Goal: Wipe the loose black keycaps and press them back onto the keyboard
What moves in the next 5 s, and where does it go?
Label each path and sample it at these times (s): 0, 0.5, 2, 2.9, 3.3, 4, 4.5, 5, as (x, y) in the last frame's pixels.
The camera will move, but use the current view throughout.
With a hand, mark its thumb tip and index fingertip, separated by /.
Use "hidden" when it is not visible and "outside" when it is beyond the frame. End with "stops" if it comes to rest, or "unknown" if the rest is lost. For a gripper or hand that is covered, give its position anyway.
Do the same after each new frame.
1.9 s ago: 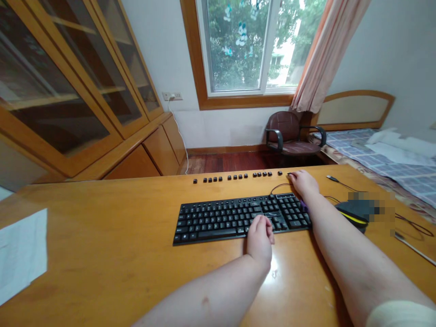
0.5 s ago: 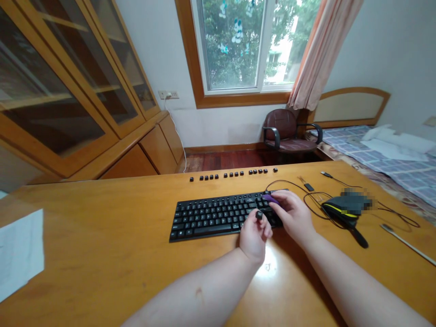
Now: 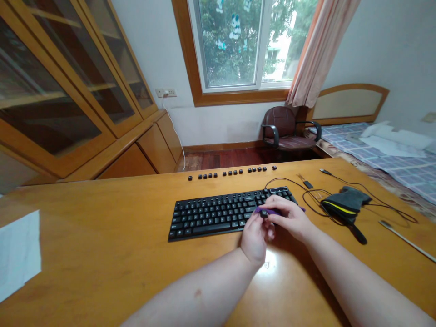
purple cloth: (271, 212) (274, 213) (269, 213) (299, 214) (300, 214) (279, 219) (276, 224) (275, 226)
left hand: (264, 213)/(265, 217) (264, 213)/(266, 217) (258, 210)/(263, 213) (265, 214)/(268, 212) (269, 217)/(269, 215) (267, 215)/(272, 223) (269, 215)/(273, 212) (268, 215)/(273, 210)
right hand: (267, 216)/(261, 210) (264, 219)/(266, 215) (273, 211)/(265, 210) (261, 214)/(261, 211) (261, 215)/(266, 215) (273, 211)/(273, 213) (266, 212)/(269, 216) (265, 212)/(267, 216)

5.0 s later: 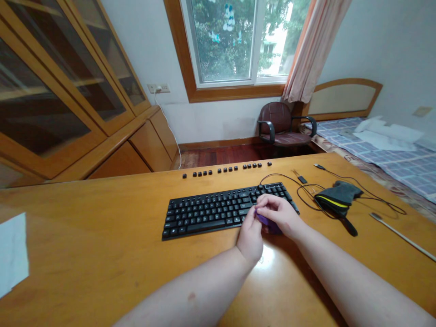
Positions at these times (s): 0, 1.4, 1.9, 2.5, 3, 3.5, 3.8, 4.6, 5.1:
black keycap: (256, 208) (261, 199) (256, 187) stops
left hand: (263, 211)/(267, 206) (257, 207)/(261, 210) (270, 220)/(269, 208) (269, 220)/(271, 213) stops
right hand: (258, 208)/(261, 212) (264, 201)/(260, 195) (259, 186)/(254, 184) stops

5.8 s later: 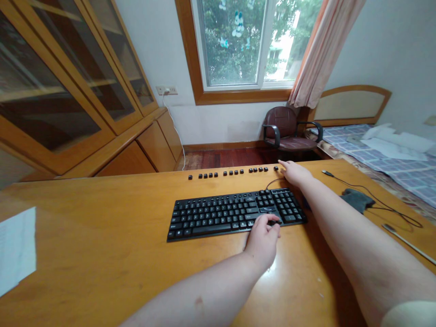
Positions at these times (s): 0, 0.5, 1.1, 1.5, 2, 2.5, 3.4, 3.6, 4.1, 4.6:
black keycap: (276, 168) (278, 172) (268, 214) (270, 217) (270, 216) (270, 217) (269, 215) (268, 215) (268, 213) (267, 212)
purple cloth: (307, 203) (304, 208) (296, 213) (291, 216) (281, 222) (280, 220) (278, 216) (279, 218) (287, 224) (282, 235)
left hand: (276, 226)/(278, 221) (275, 224)/(277, 220) (269, 213)/(273, 217) (270, 214)/(271, 218) (272, 214)/(272, 220) (272, 214)/(275, 212) (271, 214)/(271, 208) (272, 214)/(272, 211) (269, 212)/(268, 213) (268, 212)/(266, 212)
right hand: (282, 170)/(279, 161) (277, 175)/(278, 173) (274, 220)/(268, 213) (273, 222)/(267, 215) (286, 214)/(288, 209) (272, 223)/(265, 211) (269, 219)/(266, 208) (269, 219)/(267, 211) (292, 204)/(279, 196) (277, 214)/(275, 207)

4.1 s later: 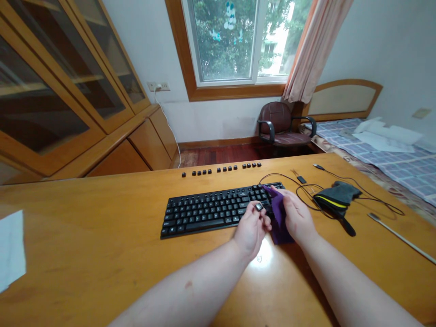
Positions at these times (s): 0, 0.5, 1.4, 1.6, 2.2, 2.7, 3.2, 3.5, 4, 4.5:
black keycap: (259, 206) (258, 206) (261, 210) (262, 209) (262, 208) (261, 209) (263, 209) (263, 210) (261, 207) (261, 189)
purple cloth: (278, 216) (273, 228) (271, 238) (270, 237) (270, 239) (271, 240) (272, 240) (272, 235) (271, 241) (273, 239)
right hand: (282, 197)/(271, 190) (268, 207)/(267, 200) (264, 211)/(258, 206) (265, 211)/(258, 204) (263, 210)/(258, 205) (263, 212)/(263, 208) (265, 211)/(266, 210) (273, 199)/(270, 203) (264, 212)/(259, 203) (262, 190)/(260, 185)

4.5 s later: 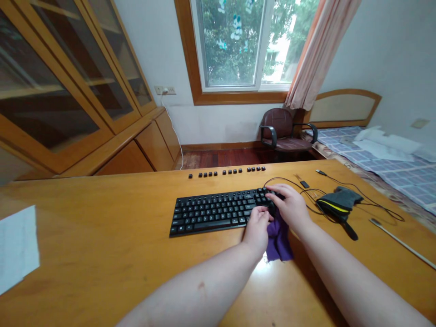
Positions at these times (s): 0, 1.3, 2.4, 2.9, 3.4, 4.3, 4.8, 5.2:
black keycap: (266, 192) (253, 191) (265, 184) hidden hidden hidden hidden hidden
black keycap: (263, 168) (263, 168) (263, 168) (263, 168) (263, 173) (265, 211) stops
purple cloth: (278, 240) (279, 230) (282, 223) (282, 205) (281, 207) (276, 209) stops
black wired keyboard: (235, 212) (234, 211) (254, 201) stops
left hand: (268, 210)/(267, 210) (274, 219)/(270, 212) (272, 218)/(270, 213) (269, 218)/(268, 213) (260, 210)/(264, 213) (264, 208)/(266, 216) stops
right hand: (267, 192)/(265, 188) (253, 189)/(253, 190) (268, 184)/(264, 183) (265, 168)/(264, 161) (263, 174)/(264, 172) (279, 208)/(276, 206) (273, 205)/(270, 203) (267, 216)/(265, 199)

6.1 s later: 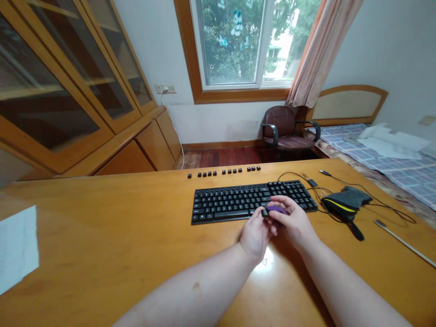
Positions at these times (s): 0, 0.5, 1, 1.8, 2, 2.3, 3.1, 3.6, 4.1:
purple cloth: (276, 210) (286, 207) (281, 209) (286, 210) (286, 209) (291, 209) (291, 208) (291, 209) (278, 218)
left hand: (265, 210)/(269, 215) (263, 208)/(266, 209) (267, 212)/(265, 207) (271, 217)/(268, 210) (267, 212)/(265, 209) (262, 213)/(260, 209) (262, 213)/(263, 211) (264, 213)/(265, 210) (263, 211)/(261, 219)
right hand: (270, 211)/(272, 200) (268, 212)/(263, 210) (262, 215)/(261, 207) (263, 214)/(264, 209) (264, 212)/(262, 206) (264, 211)/(261, 210) (263, 217)/(259, 208) (263, 214)/(255, 210) (277, 208)/(274, 208)

